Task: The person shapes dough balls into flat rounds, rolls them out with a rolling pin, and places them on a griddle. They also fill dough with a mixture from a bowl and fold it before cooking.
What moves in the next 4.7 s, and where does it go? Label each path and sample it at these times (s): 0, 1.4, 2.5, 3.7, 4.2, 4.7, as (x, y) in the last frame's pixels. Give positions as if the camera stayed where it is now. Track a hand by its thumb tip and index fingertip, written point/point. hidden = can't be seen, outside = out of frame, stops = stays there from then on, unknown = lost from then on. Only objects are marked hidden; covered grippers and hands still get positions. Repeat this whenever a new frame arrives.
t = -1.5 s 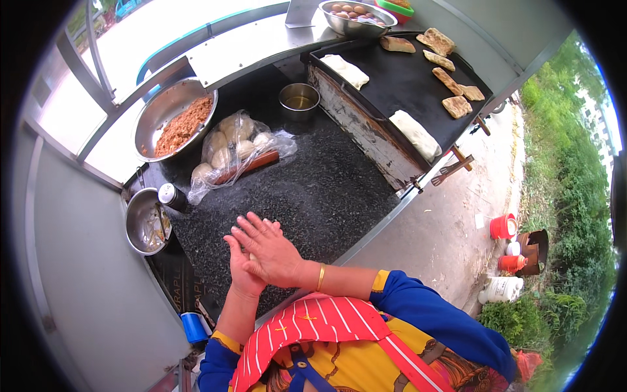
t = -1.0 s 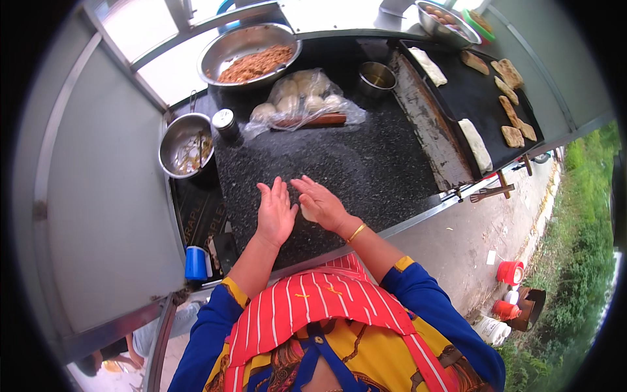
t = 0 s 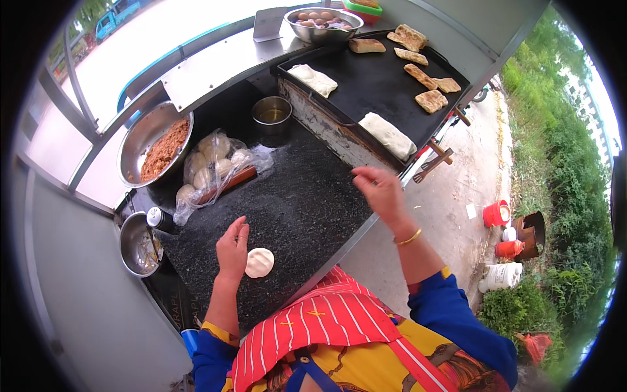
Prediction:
left hand: (246, 226)/(243, 218) (355, 128)/(365, 126) (298, 76)/(305, 74) (305, 93)/(303, 96) (287, 81)/(287, 80) (260, 239)/(238, 232)
right hand: (353, 183)/(353, 174) (403, 159)/(402, 147) (323, 94)/(330, 94) (323, 94)/(329, 93) (329, 97)/(316, 92) (306, 116)/(292, 103)

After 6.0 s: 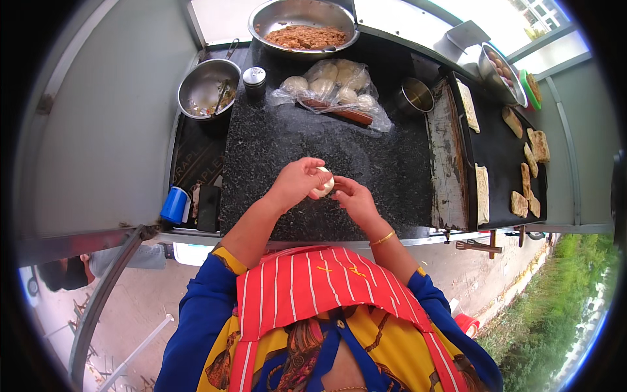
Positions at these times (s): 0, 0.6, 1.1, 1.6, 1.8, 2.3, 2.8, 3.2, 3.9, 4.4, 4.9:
piece of white dough: (322, 182) (310, 177) (321, 192) (310, 180) (327, 189) (322, 185) (317, 182) (319, 185) (320, 192) (328, 192) (331, 189)
wooden rolling pin: (336, 111) (336, 111) (323, 122) (363, 169) (370, 172) (323, 186) (324, 174) (325, 180) (330, 198) (347, 198) (357, 193)
left hand: (328, 170)/(322, 165) (342, 192)/(338, 160) (327, 186)/(319, 156) (342, 206)/(347, 174) (332, 196)/(336, 162) (317, 171)/(314, 143) (320, 154)/(315, 127) (321, 162)/(317, 134) (349, 178)/(364, 162) (367, 184)/(385, 164) (393, 180)/(410, 162)
right hand: (338, 193)/(336, 180) (353, 143)/(354, 128) (335, 141)/(336, 134) (371, 193)/(371, 191) (374, 204)/(374, 195) (339, 190)/(351, 174) (344, 171)/(359, 157) (346, 173)/(358, 159) (319, 224)/(338, 212) (330, 223)/(348, 212) (343, 215)/(360, 205)

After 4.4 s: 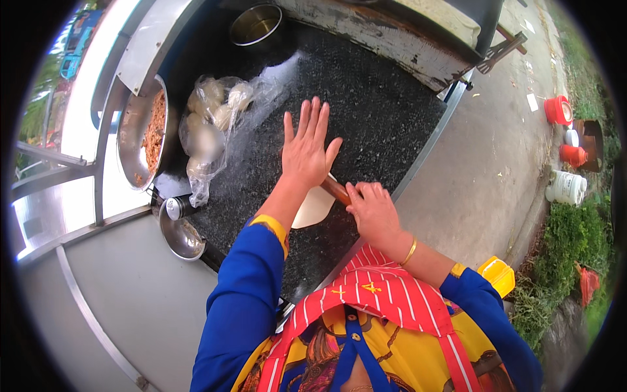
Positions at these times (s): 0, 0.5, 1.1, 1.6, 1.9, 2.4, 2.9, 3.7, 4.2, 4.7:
piece of white dough: (313, 202) (311, 198) (307, 195) (315, 206) (315, 205) (315, 201) (310, 191) (312, 187) (312, 192) (314, 187)
wooden rolling pin: (331, 186) (330, 175) (288, 245) (323, 196) (333, 183) (340, 177) (326, 169) (306, 242) (308, 219) (310, 243)
left hand: (332, 148)/(320, 114) (344, 117)/(333, 82) (287, 244)/(278, 217) (331, 162)/(321, 127) (334, 150)/(321, 113) (339, 154)/(326, 116) (327, 119)/(316, 86) (300, 244)/(297, 222) (295, 171)/(280, 145) (301, 234)/(285, 209)
right hand: (348, 215)/(350, 189) (350, 197)/(351, 172) (313, 262)/(305, 241) (351, 221)/(349, 197) (355, 211)/(354, 187) (360, 196)/(357, 173) (351, 182)/(350, 167) (333, 257)/(329, 238) (332, 228)/(329, 207) (337, 249)/(326, 231)

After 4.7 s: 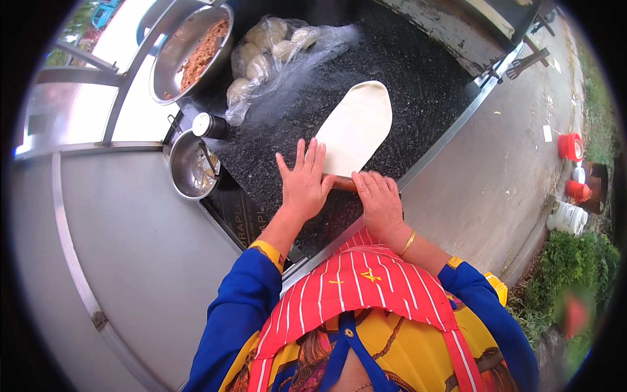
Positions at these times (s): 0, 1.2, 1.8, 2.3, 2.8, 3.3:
piece of white dough: (353, 132) (351, 145) (351, 141) (347, 131) (342, 139) (351, 144)
wooden rolling pin: (341, 183) (300, 151) (321, 177) (351, 199) (369, 117) (354, 97)
left hand: (331, 176)/(321, 147) (281, 151)/(249, 147) (323, 183)/(296, 174) (348, 192)/(344, 184) (372, 131)/(355, 117) (333, 108)/(306, 102)
right hand: (365, 198)/(359, 175) (309, 120)/(293, 99) (345, 152)/(331, 131) (387, 155)/(371, 145) (389, 90)/(376, 79) (354, 71)/(342, 53)

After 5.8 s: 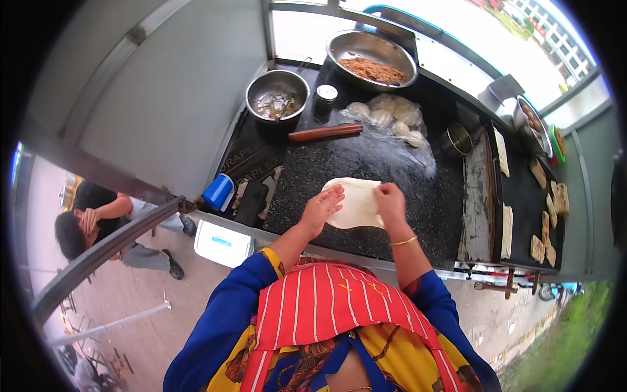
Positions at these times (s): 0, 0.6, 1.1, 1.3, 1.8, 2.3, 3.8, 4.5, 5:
piece of white dough: (355, 203) (317, 213) (315, 214) (325, 207) (306, 193) (271, 181) (293, 187) (340, 187) (339, 191)
wooden rolling pin: (325, 132) (325, 132) (325, 132) (325, 132) (325, 132) (325, 132) (325, 132) (325, 132) (340, 157)
left hand: (334, 191)/(341, 188) (297, 198)/(322, 200) (311, 200)/(321, 200) (332, 203)/(336, 200) (329, 201)/(335, 200) (286, 188)/(292, 188) (305, 165)/(320, 170) (378, 182)/(382, 171) (321, 175)/(316, 156)
right hand: (375, 190)/(376, 192) (451, 143)/(454, 139) (440, 153)/(439, 153) (449, 154)/(448, 151) (388, 197)/(388, 190) (317, 213)/(332, 188) (380, 185)/(376, 177) (391, 192)/(365, 183) (367, 192)/(360, 185)

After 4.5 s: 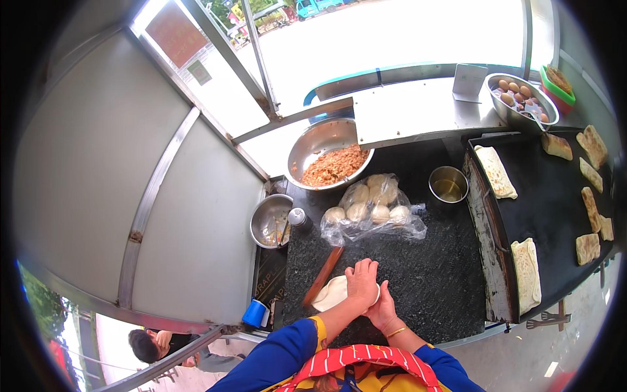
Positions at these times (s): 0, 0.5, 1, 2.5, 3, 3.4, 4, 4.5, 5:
piece of white dough: (338, 293) (340, 296) (341, 295) (359, 289) (353, 275) (349, 297) (347, 298) (341, 301) (346, 303)
wooden rolling pin: (322, 275) (325, 270) (314, 239) (314, 239) (314, 239) (314, 239) (314, 239) (312, 237) (331, 254)
left hand: (371, 276)/(372, 264) (323, 286)/(312, 271) (312, 282)/(305, 275) (336, 296)/(333, 289) (321, 286)/(324, 268) (346, 303)/(339, 285) (342, 311)/(333, 286) (380, 331)/(382, 305) (342, 312)/(336, 286)
right hand: (386, 281)/(362, 280) (360, 292)/(361, 282) (360, 308)/(362, 299) (391, 279)/(396, 277) (386, 280)/(397, 262) (362, 310)/(366, 288) (353, 314)/(363, 289) (333, 252)/(332, 239) (348, 275)/(346, 248)

